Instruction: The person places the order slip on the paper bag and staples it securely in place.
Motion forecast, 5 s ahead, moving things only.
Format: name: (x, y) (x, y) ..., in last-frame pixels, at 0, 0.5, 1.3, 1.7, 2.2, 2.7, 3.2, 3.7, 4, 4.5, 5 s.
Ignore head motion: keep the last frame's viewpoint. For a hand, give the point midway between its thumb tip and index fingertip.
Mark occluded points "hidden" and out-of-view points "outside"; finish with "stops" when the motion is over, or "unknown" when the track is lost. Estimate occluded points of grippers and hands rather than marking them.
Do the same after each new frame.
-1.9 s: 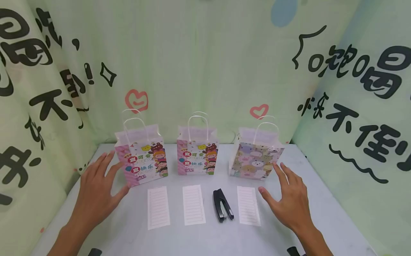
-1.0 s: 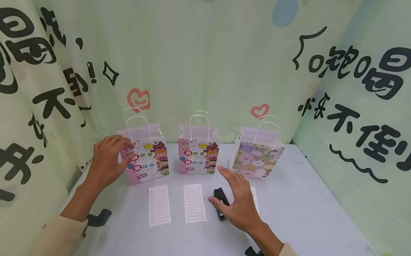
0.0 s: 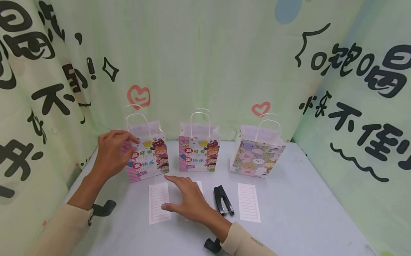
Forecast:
white lined order slip: (159, 203) (159, 203) (158, 201) (156, 186) (156, 178) (153, 165) (150, 160) (149, 158) stops
right hand: (169, 189) (165, 194) (166, 188) (165, 180) (164, 171) (161, 159) (158, 152) (159, 152) (169, 157) (194, 166) (214, 176)

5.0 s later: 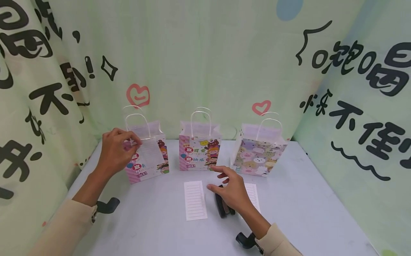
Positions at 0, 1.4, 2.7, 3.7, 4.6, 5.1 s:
black stapler: (223, 203) (220, 197) (212, 187) (187, 171) (163, 147) (158, 132)
right hand: (215, 175) (219, 194) (203, 181) (178, 168) (157, 146) (154, 131)

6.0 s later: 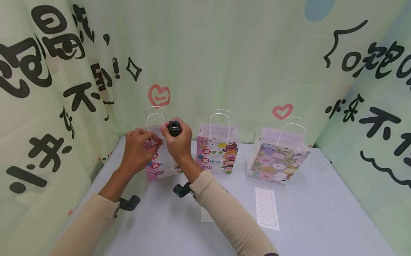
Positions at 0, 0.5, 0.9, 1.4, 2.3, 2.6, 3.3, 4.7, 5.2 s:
black stapler: (174, 129) (172, 131) (172, 129) (172, 129) (175, 126) (178, 127) (180, 127) stops
left hand: (166, 143) (166, 143) (167, 143) (167, 143) (169, 144) (169, 145) (170, 145) (173, 144) (175, 143)
right hand: (169, 126) (169, 128) (168, 127) (168, 128) (170, 124) (173, 124) (176, 124) (180, 125) (180, 127)

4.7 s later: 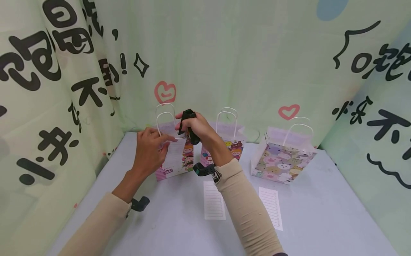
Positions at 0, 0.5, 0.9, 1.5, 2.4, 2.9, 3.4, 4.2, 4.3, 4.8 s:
black stapler: (189, 124) (189, 124) (189, 125) (187, 125) (189, 122) (194, 119) (190, 123) (180, 127) stops
right hand: (186, 123) (186, 124) (187, 124) (184, 118) (186, 113) (192, 110) (187, 115) (176, 123) (176, 124) (173, 123)

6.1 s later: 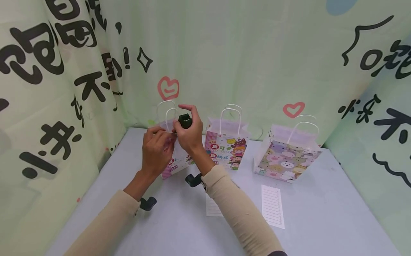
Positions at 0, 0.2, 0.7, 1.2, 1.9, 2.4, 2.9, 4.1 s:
white lined order slip: (180, 151) (179, 154) (180, 149) (179, 146) (179, 145) stops
black stapler: (185, 122) (183, 121) (184, 120) (194, 118) (206, 127) (221, 144) (240, 158) (273, 187)
left hand: (182, 137) (180, 139) (180, 136) (176, 134) (174, 135) (176, 134) (201, 137) (224, 137)
right hand: (183, 114) (181, 116) (182, 109) (195, 102) (205, 111) (218, 127) (233, 144) (268, 179)

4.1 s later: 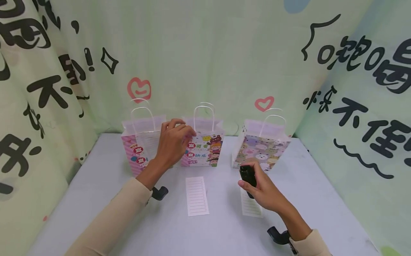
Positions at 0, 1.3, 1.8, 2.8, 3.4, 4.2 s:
white lined order slip: (196, 196) (196, 196) (196, 196) (196, 196) (198, 198) (211, 175)
black stapler: (249, 179) (271, 189) (280, 198) stops
left hand: (199, 135) (200, 137) (197, 137) (207, 138) stops
right hand: (244, 172) (265, 179) (235, 180) (203, 186) (201, 188) (216, 173)

